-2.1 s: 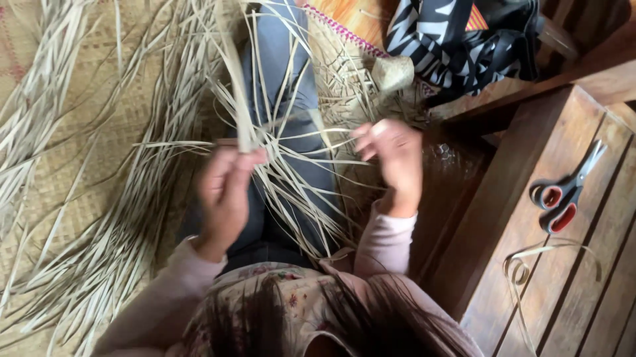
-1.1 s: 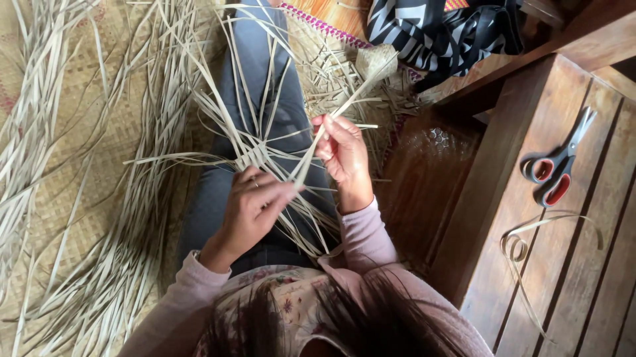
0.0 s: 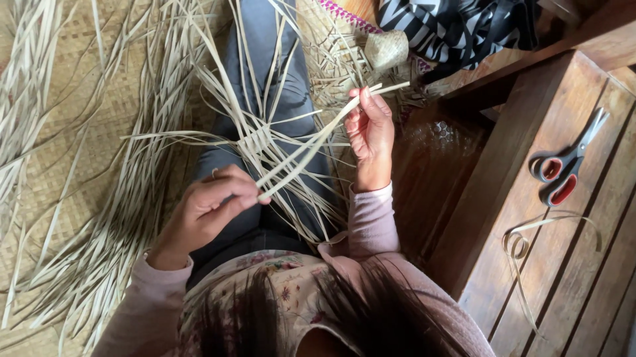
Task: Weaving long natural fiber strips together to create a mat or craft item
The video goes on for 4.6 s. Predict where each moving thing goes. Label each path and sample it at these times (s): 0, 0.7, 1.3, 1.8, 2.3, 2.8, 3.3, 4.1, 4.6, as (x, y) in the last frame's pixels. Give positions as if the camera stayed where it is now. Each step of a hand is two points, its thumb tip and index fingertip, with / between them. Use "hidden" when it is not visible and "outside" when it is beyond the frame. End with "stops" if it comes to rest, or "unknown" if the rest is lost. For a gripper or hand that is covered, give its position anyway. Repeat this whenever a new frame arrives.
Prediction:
long pale fiber strip: (323, 134) (299, 128) (282, 123) (296, 124) (302, 125) hidden hidden hidden hidden
left hand: (254, 197)/(260, 198) (168, 116)/(171, 106) (243, 139)/(241, 136) (241, 143)/(240, 148) (246, 144)/(245, 144) (248, 145)/(244, 144) (245, 142)/(241, 144) (254, 146)/(248, 147) (260, 145)/(254, 153)

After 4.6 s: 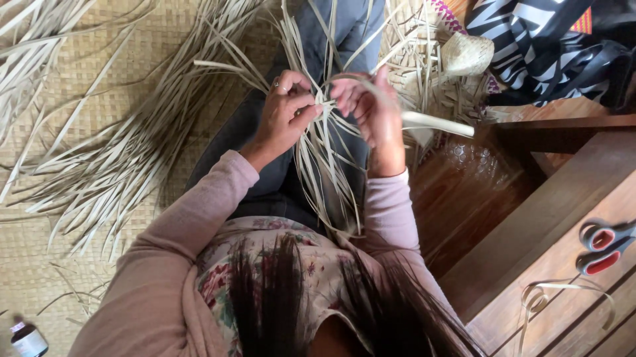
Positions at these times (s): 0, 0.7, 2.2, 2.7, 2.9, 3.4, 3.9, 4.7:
left hand: (323, 105)/(312, 111) (323, 100)/(314, 104) (322, 105)/(318, 106) (319, 104)/(314, 100) (321, 101)/(314, 102) (329, 101)/(315, 101) (330, 111)/(328, 101) (328, 109)/(318, 105)
right hand: (380, 72)/(338, 77) (319, 124)/(332, 116) (331, 108)/(331, 105) (320, 142)/(318, 138) (341, 126)/(331, 115) (324, 119)/(320, 116) (311, 129)/(318, 112) (301, 142)/(327, 101)

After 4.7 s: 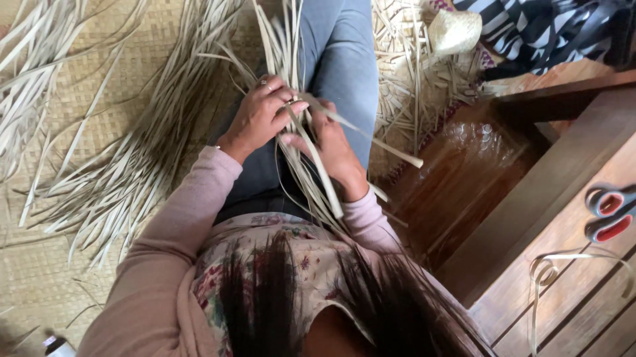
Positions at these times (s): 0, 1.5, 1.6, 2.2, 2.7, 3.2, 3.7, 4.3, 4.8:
partly woven fiber piece with loose ends: (296, 117) (294, 101) (296, 98) (296, 98) (298, 98) (294, 101) (286, 101) (292, 100) (290, 103)
left hand: (305, 106)/(296, 103) (286, 92)/(283, 95) (287, 92)/(283, 95) (288, 91)/(288, 96) (298, 96)/(292, 91) (288, 90)/(287, 86) (275, 94)/(282, 79) (291, 101)/(290, 96) (291, 103)/(284, 88)
right hand: (281, 140)/(303, 98) (290, 100)/(289, 90) (293, 99)/(287, 90) (290, 105)/(289, 87) (297, 100)/(289, 85) (292, 107)/(288, 89) (286, 107)/(277, 96) (285, 99)/(293, 102) (291, 102)/(282, 102)

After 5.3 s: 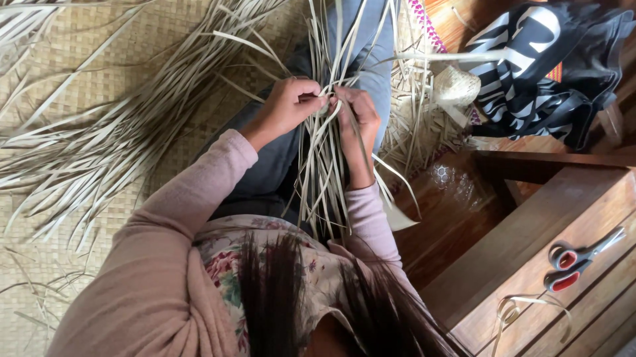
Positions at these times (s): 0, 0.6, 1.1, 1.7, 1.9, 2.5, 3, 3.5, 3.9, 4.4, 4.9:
left hand: (322, 105)/(316, 103) (322, 102)/(318, 106) (328, 104)/(313, 108) (325, 102)/(310, 108) (329, 91)/(302, 100) (329, 94)/(312, 99) (312, 95)/(310, 94) (315, 97)/(312, 99) (319, 96)/(317, 100) stops
right hand: (332, 98)/(333, 99) (327, 103)/(329, 105) (338, 97)/(334, 99) (362, 85)/(363, 73) (314, 113)/(326, 107) (315, 115)/(323, 123) (309, 117)/(318, 117) (313, 124)/(312, 118) (331, 120)/(329, 106) (323, 119)/(333, 109) (318, 115)/(321, 115)

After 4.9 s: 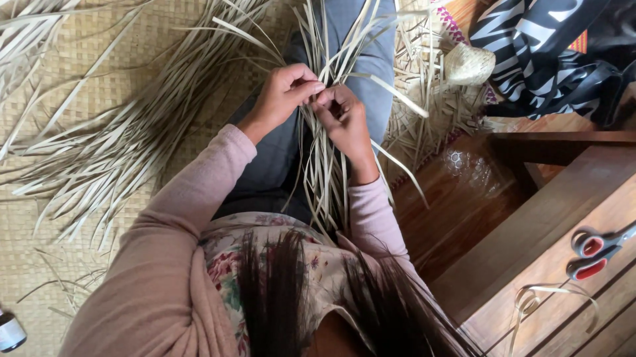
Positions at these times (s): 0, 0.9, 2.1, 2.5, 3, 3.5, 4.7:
partly woven fiber piece with loose ends: (322, 99) (326, 97) (329, 93) (341, 90) (354, 92) (353, 107) (330, 108)
left hand: (319, 88)/(317, 91) (323, 82)/(319, 87) (333, 66)/(325, 78) (338, 59)/(335, 74) (342, 81)/(340, 80) (350, 97)/(345, 86) (357, 84)/(337, 18)
right hand: (317, 108)/(320, 107) (382, 190)/(385, 184) (311, 152)/(336, 118) (322, 137)/(371, 86) (312, 148)/(376, 88) (349, 172)/(353, 124) (430, 127)/(430, 113)

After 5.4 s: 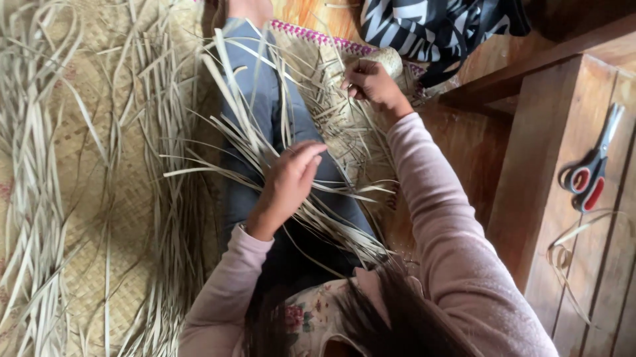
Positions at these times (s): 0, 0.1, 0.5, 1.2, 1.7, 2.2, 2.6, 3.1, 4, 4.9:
long pale fiber strip: (349, 91) (356, 71) (333, 115) (369, 125) (304, 201) (269, 215) (315, 208) (320, 190) (330, 157) (339, 180)
left hand: (319, 160)/(326, 146) (318, 153)/(325, 140) (320, 105)/(330, 101) (306, 174)/(323, 181) (282, 221)/(273, 228) (273, 225)/(268, 232) (289, 264)/(267, 283) (223, 212)/(234, 201) (272, 207)/(278, 212) (293, 256)/(283, 272)
right hand: (346, 76)/(344, 75) (361, 74)/(355, 71) (338, 128)/(338, 126) (344, 134)/(342, 133) (336, 167)/(329, 171) (272, 222)/(269, 220) (318, 151)/(314, 154) (403, 132)/(392, 130) (332, 128)/(331, 129) (364, 117)/(337, 111)

